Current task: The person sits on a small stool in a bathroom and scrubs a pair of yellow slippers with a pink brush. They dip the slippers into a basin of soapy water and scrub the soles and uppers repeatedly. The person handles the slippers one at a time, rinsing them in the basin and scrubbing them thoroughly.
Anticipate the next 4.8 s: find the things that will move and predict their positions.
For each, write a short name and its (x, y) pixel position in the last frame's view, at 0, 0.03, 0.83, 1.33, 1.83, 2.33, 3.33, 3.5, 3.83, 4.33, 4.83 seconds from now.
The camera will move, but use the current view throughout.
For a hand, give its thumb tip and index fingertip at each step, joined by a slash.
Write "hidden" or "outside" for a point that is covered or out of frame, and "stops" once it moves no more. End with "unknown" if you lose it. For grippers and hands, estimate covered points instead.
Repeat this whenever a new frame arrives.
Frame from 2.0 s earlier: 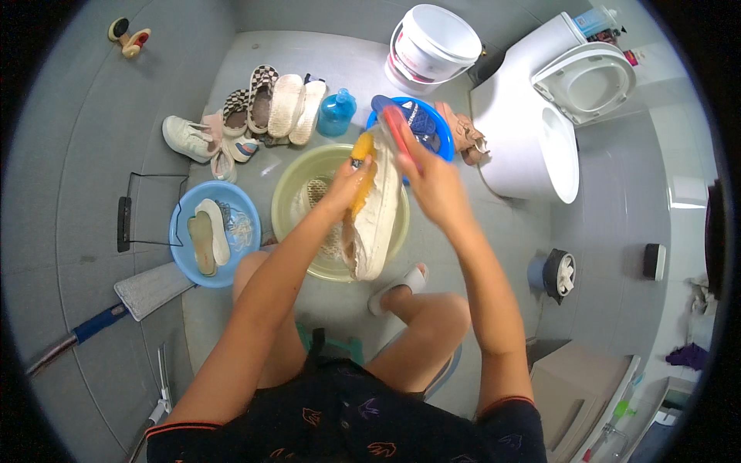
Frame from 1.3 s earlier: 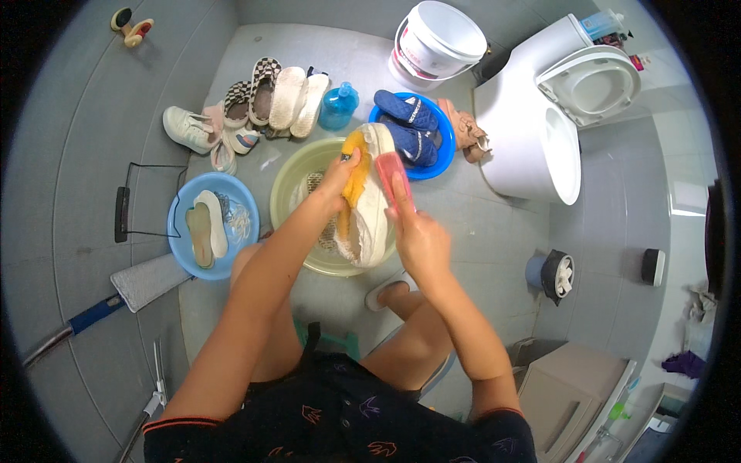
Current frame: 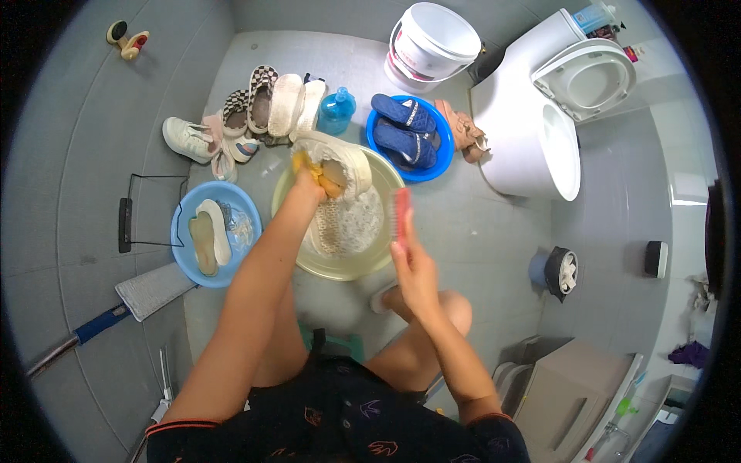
yellow and white shoe: (333, 166) (332, 166) (374, 169) (378, 189) (370, 192) (352, 197) (372, 208) (372, 211) (389, 213) (392, 215) (383, 222)
pink scrub brush: (399, 216) (410, 216) (415, 124) (417, 150) (382, 203) (391, 172) (413, 171) (415, 163) (422, 157) (437, 159) (402, 180)
left hand: (303, 153)/(326, 151) (305, 152)/(327, 150) (349, 162)/(365, 173) (375, 168)/(378, 174) (367, 162)/(385, 178) (365, 166)/(367, 185) (369, 158)/(375, 180) (383, 174)/(380, 166) (399, 243)/(387, 149) (406, 233)/(375, 151) (397, 223)/(387, 150)
right hand: (386, 247)/(414, 207) (388, 244)/(425, 204) (364, 184)/(424, 111) (377, 180)/(426, 144) (377, 235)/(384, 199) (394, 186)/(390, 161) (369, 216)/(423, 160) (376, 209)/(426, 155) (392, 206)/(429, 149) (411, 184)/(445, 152) (398, 213)/(401, 174)

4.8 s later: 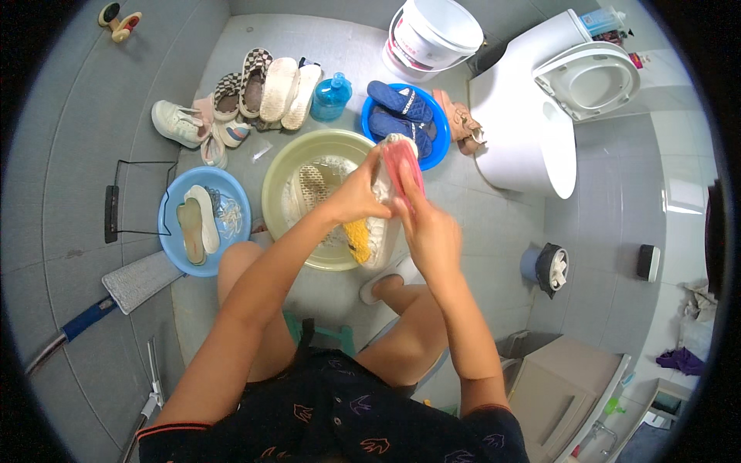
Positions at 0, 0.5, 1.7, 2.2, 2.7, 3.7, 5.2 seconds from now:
yellow and white shoe: (380, 214) (369, 187) (347, 173) (342, 175) (351, 171) (373, 194) (339, 163)
pink scrub brush: (403, 172) (415, 160) (376, 169) (395, 163) (373, 168) (402, 220) (346, 188)
left hand: (394, 216)/(388, 140) (380, 160)/(376, 142) (361, 163)/(358, 153) (368, 166)/(363, 158) (367, 165)/(362, 159) (377, 207)/(390, 190) (324, 150)/(346, 152)
right hand: (397, 206)/(403, 166) (410, 189)/(417, 153) (369, 203)/(376, 167) (385, 188)/(398, 154) (365, 201)/(377, 161) (390, 189)/(382, 187) (358, 203)/(357, 174)

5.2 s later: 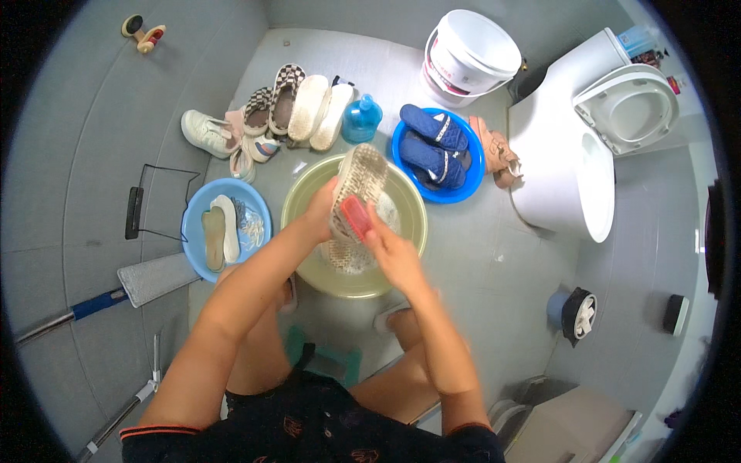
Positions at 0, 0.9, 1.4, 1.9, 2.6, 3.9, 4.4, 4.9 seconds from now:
pink scrub brush: (358, 219) (342, 239) (365, 194) (349, 219) (351, 223) (389, 187) (372, 208) (370, 202)
right hand: (368, 236)/(371, 205) (340, 265)/(342, 231) (356, 223)/(364, 187) (347, 241)/(354, 205) (349, 251)/(351, 217) (381, 211)/(388, 181) (368, 231)/(376, 196) (367, 232)/(373, 195)

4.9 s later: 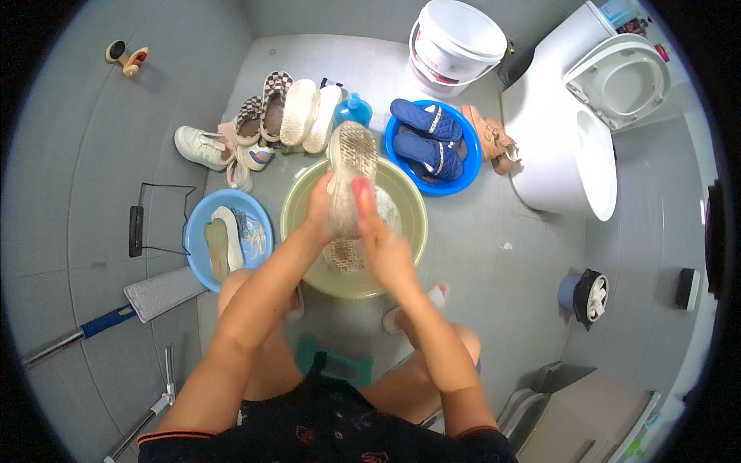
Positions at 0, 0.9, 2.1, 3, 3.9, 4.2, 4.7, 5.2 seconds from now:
yellow and white shoe: (350, 179) (346, 168) (333, 170) (332, 163) (332, 167) (338, 171) (342, 183) (358, 202)
pink scrub brush: (364, 200) (352, 206) (351, 207) (364, 195) (356, 209) (348, 205) (350, 207) (384, 179)
left hand: (336, 173)/(361, 170) (320, 165)/(346, 159) (309, 167)/(335, 153) (311, 164)/(341, 153) (310, 166)/(336, 154) (314, 167)/(339, 160) (325, 182)/(348, 178) (342, 185)/(371, 189)
right hand: (363, 230)/(366, 192) (346, 239)/(350, 201) (349, 242)/(352, 201) (359, 225)/(363, 189) (356, 244)/(355, 204) (345, 236)/(345, 199) (350, 233)/(350, 199) (381, 198)/(386, 173)

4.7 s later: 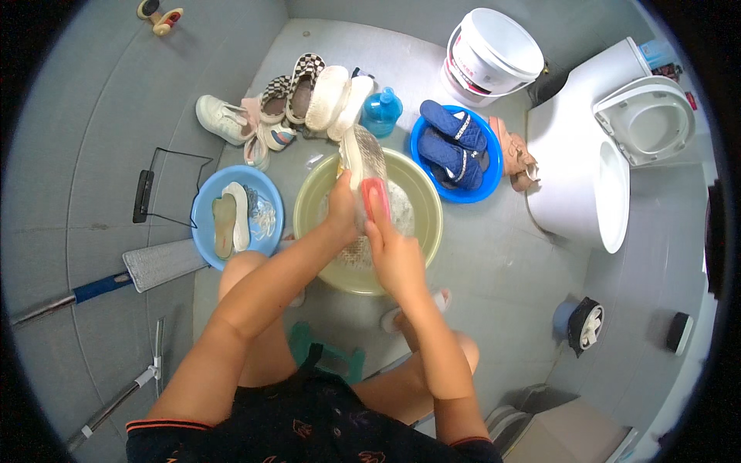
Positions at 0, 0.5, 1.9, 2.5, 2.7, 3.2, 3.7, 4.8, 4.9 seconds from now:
yellow and white shoe: (366, 176) (380, 198) (416, 199) (413, 195) (411, 198) (398, 195) (385, 207) (394, 211) (389, 208)
pink scrub brush: (375, 203) (412, 178) (459, 204) (460, 194) (457, 197) (447, 186) (407, 200) (447, 178) (429, 187)
left hand: (349, 172)/(373, 171) (367, 178)/(396, 187) (399, 191)/(406, 192) (376, 160)/(415, 173) (386, 170)/(410, 183) (383, 166)/(409, 175) (380, 185)/(392, 191) stops
right hand: (371, 229)/(376, 194) (406, 198)/(414, 173) (407, 213)/(467, 198) (401, 233)/(479, 186) (399, 241)/(473, 189) (435, 228)/(456, 189) (404, 225)/(420, 187) (433, 202)/(446, 175) (417, 215)/(427, 188)

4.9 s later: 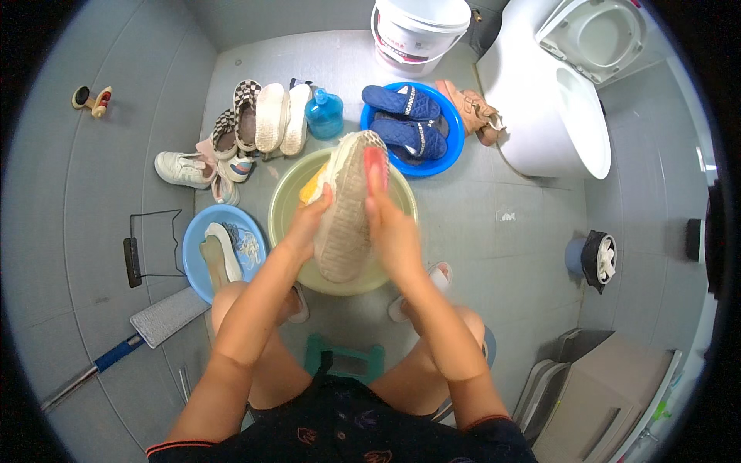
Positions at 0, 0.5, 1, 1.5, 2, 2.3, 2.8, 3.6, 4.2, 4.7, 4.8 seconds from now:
yellow and white shoe: (346, 205) (350, 204) (342, 203) (352, 216) (336, 209) (340, 209) (334, 204) (340, 203) (327, 202) (327, 198) (339, 200)
pink scrub brush: (375, 172) (387, 158) (370, 186) (386, 162) (362, 195) (370, 171) (363, 182) (380, 172) (371, 191) (369, 182) (379, 165)
left hand: (329, 187)/(342, 184) (332, 187)/(346, 185) (326, 186)/(338, 182) (336, 188)/(346, 184) (324, 186)/(333, 185) (326, 186)/(336, 184) (318, 181)/(332, 180) (317, 180)/(339, 181) (306, 171)/(332, 172) (305, 172)/(329, 175) (311, 176)/(334, 179)
right hand: (371, 204)/(374, 174) (384, 189)/(388, 159) (369, 212)/(375, 177) (381, 188)/(387, 157) (359, 225)/(363, 192) (362, 203)/(371, 168) (362, 205)/(365, 175) (383, 197)/(385, 166) (372, 217)/(375, 185) (371, 202)/(372, 173) (376, 187)/(378, 158)

